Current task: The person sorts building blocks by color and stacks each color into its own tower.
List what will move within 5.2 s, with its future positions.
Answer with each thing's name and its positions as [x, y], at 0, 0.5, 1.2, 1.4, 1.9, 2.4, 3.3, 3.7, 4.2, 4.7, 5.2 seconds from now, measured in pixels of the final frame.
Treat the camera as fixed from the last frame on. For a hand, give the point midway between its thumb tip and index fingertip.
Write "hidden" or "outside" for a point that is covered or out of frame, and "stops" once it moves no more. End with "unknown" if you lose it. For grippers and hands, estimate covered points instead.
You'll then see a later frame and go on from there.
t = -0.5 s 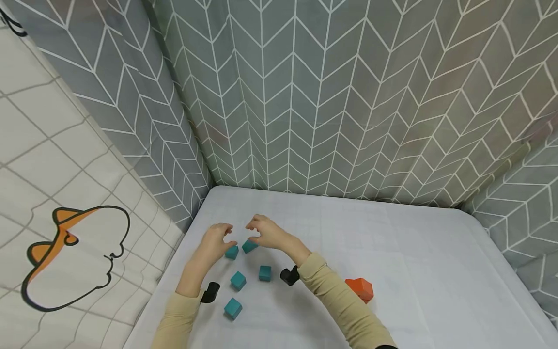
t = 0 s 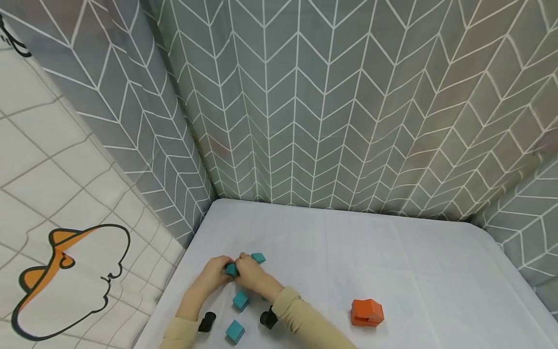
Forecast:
teal cube block: [232, 269] [233, 269] [263, 224] [285, 229] [307, 269] [310, 303] [314, 310] stops
teal cube block: [270, 292] [270, 292] [270, 292] [270, 292] [270, 292] [270, 292] [270, 292] [270, 292] [270, 292] [269, 290] [271, 279]
left hand: [231, 275] [231, 274] [261, 231] [283, 235] [306, 274] [310, 309] [314, 318] [313, 314] [279, 283] [270, 297] [272, 286]
right hand: [234, 277] [235, 276] [262, 232] [284, 235] [305, 274] [308, 310] [312, 318] stops

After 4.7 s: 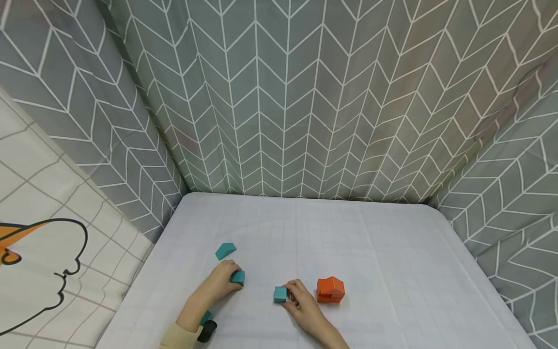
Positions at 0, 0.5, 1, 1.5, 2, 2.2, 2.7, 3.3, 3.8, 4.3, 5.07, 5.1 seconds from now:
teal cube block: [238, 277] [239, 267] [256, 275] [269, 293] stops
left hand: [239, 284] [241, 273] [259, 280] [273, 300] [274, 300] [273, 300] [272, 298] [233, 282] [211, 288] [208, 294] [208, 287] [208, 285]

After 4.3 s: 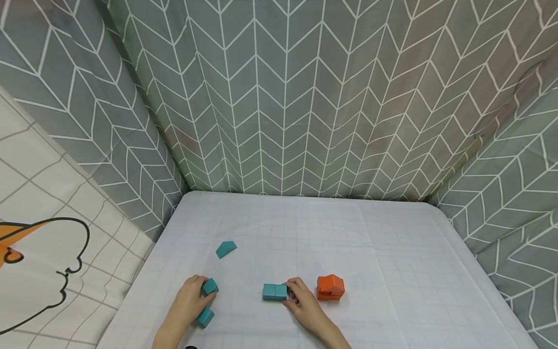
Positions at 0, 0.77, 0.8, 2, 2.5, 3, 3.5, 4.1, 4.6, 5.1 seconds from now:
teal cube block: [209, 287] [210, 280] [210, 279] [280, 285] stops
left hand: [208, 292] [209, 285] [209, 283] [281, 293] [282, 296] [281, 295] [283, 293] [243, 275] [210, 310] [201, 321]

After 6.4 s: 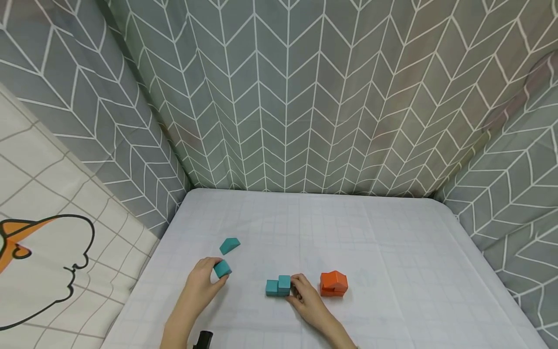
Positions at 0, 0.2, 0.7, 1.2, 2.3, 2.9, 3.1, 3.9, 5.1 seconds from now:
teal cube block: [222, 269] [238, 265] [268, 274] [272, 281] stops
left hand: [222, 273] [238, 269] [269, 279] [272, 287] [274, 286] [271, 260] [260, 245] [228, 238] [227, 246]

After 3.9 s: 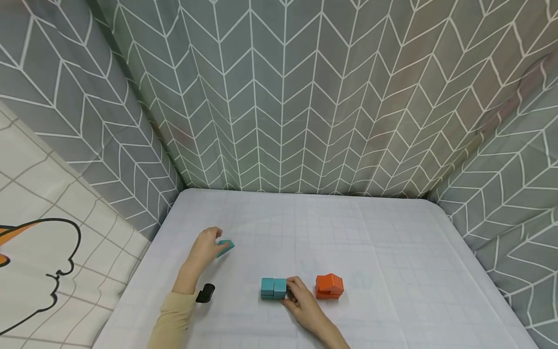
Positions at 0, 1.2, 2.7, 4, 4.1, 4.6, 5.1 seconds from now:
teal triangular block: [225, 247] [224, 245] [245, 227] [274, 279] [274, 281] [274, 283] hidden
left hand: [222, 240] [221, 248] [243, 229] [275, 286] stops

